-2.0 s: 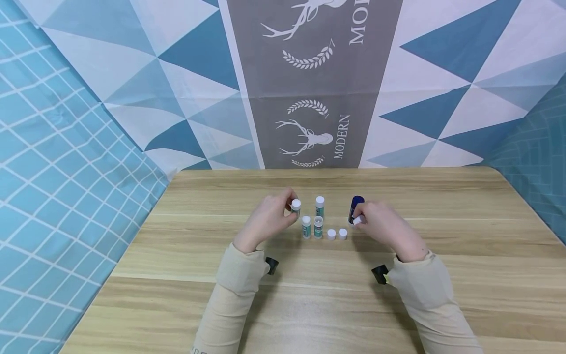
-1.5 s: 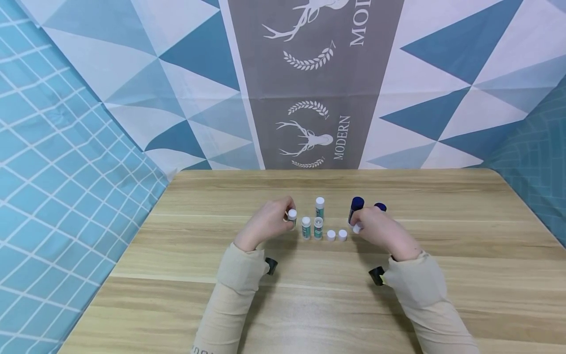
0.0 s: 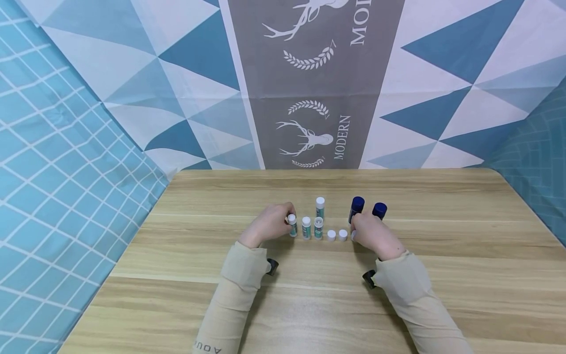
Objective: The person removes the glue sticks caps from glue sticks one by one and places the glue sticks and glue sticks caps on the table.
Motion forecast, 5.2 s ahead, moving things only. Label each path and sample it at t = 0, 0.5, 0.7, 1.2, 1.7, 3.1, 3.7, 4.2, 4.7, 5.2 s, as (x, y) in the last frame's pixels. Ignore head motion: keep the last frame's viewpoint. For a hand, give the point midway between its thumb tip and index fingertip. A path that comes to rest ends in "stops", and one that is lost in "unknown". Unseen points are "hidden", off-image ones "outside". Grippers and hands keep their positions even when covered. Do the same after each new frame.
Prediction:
small green glue stick: (320, 211) (320, 211) (320, 211) (320, 211) (320, 211) (319, 212) (316, 203) (309, 199) (309, 205) (310, 207)
left hand: (288, 224) (288, 226) (289, 226) (293, 218) (294, 208) (306, 208) (310, 203) (313, 198) (316, 206) (316, 210)
right hand: (352, 238) (354, 238) (354, 237) (352, 234) (339, 215) (313, 204) (312, 198) (313, 196) (317, 203) (318, 209)

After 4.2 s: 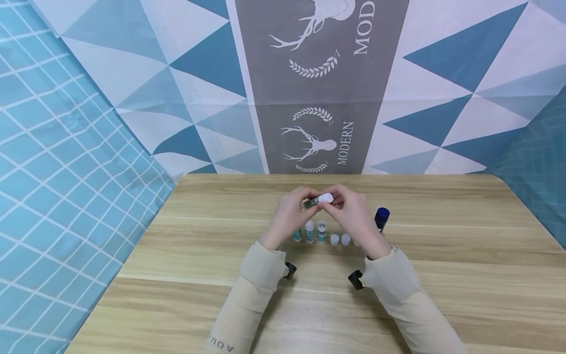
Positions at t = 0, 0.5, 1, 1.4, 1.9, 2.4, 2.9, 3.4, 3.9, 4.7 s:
small green glue stick: (313, 203) (313, 208) (314, 211) (313, 211) (312, 212) (311, 212) (307, 209) (295, 208) (281, 208) (282, 221)
small white cap: (326, 199) (330, 205) (332, 210) (331, 210) (331, 211) (338, 209) (347, 207) (358, 210) (376, 215) (377, 237)
left hand: (317, 202) (320, 209) (320, 213) (319, 214) (317, 214) (311, 214) (306, 211) (295, 207) (278, 210) (278, 219)
right hand: (317, 200) (320, 206) (322, 213) (322, 213) (321, 214) (328, 211) (338, 211) (349, 215) (368, 218) (372, 240)

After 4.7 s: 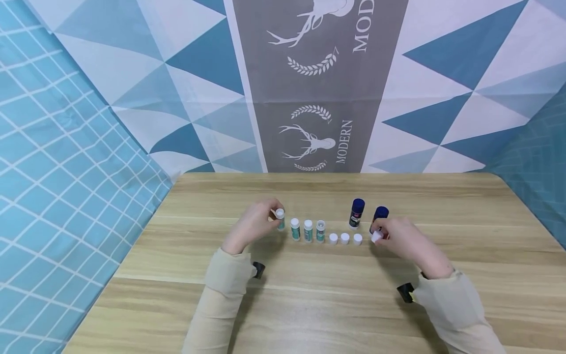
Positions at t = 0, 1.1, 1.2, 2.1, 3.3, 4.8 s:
small green glue stick: (280, 220) (283, 231) (283, 231) (285, 236) stops
large dark blue glue stick: (376, 224) (376, 224) (376, 224) (376, 224) (377, 226) (352, 222)
dark blue cap: (381, 212) (381, 212) (381, 212) (381, 212) (382, 212) (363, 209)
left hand: (276, 219) (277, 230) (277, 230) (281, 226) (296, 210) (323, 215)
right hand: (371, 240) (367, 249) (367, 249) (373, 237) (374, 211) (353, 210)

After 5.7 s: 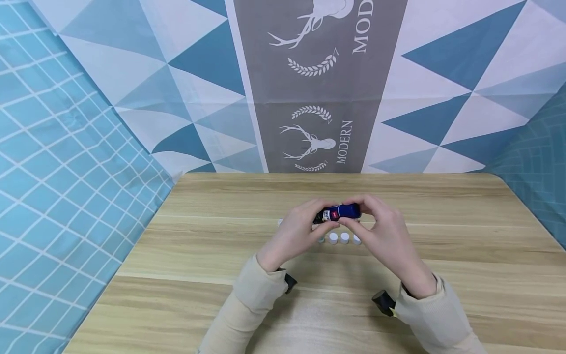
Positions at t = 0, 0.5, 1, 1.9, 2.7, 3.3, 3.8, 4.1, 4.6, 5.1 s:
large dark blue glue stick: (326, 215) (321, 212) (322, 213) (316, 208) (297, 202) (278, 202) (272, 207) (271, 215) (271, 224) (274, 226)
dark blue cap: (349, 211) (342, 213) (343, 212) (356, 207) (363, 206) (365, 217) (358, 241) (352, 254) (350, 261) (351, 261)
left hand: (334, 217) (325, 214) (325, 215) (316, 210) (297, 203) (276, 203) (267, 211) (265, 216) (264, 221) (265, 222)
right hand: (339, 214) (330, 215) (329, 216) (343, 211) (354, 209) (353, 222) (349, 247) (347, 259) (345, 269) (345, 269)

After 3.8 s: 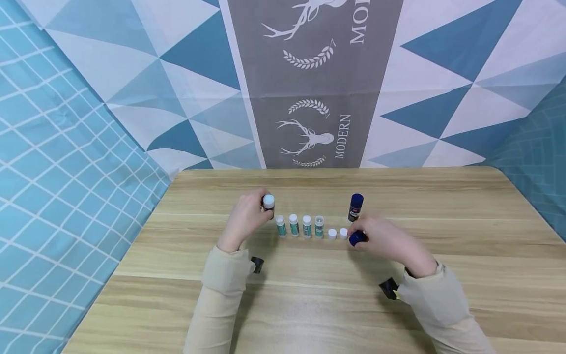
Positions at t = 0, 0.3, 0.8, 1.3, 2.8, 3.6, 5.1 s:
large dark blue glue stick: (268, 206) (268, 214) (268, 222) (270, 225) (266, 220) stops
dark blue cap: (357, 238) (351, 251) (348, 258) stops
left hand: (264, 208) (263, 213) (262, 219) (263, 219) (277, 202) (307, 199) (333, 210)
right hand: (348, 244) (346, 256) (344, 266) (344, 265) (366, 214) (354, 194) (343, 201)

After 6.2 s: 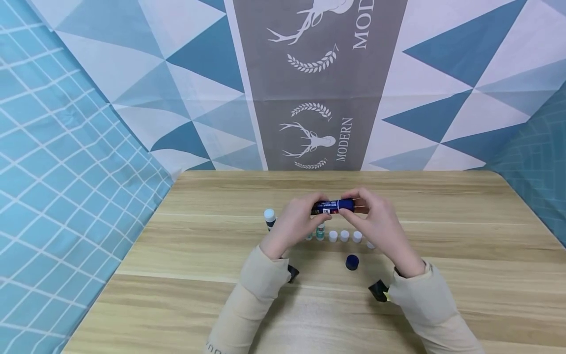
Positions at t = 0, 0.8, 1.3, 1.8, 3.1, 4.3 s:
large dark blue glue stick: (325, 207) (322, 209) (321, 208) (325, 207) (310, 223) (304, 244)
dark blue cap: (346, 206) (344, 207) (346, 207) (353, 206) (367, 229) (363, 259)
left hand: (326, 211) (322, 213) (319, 212) (320, 209) (308, 228) (298, 244)
right hand: (338, 205) (332, 211) (334, 211) (342, 209) (357, 235) (355, 266)

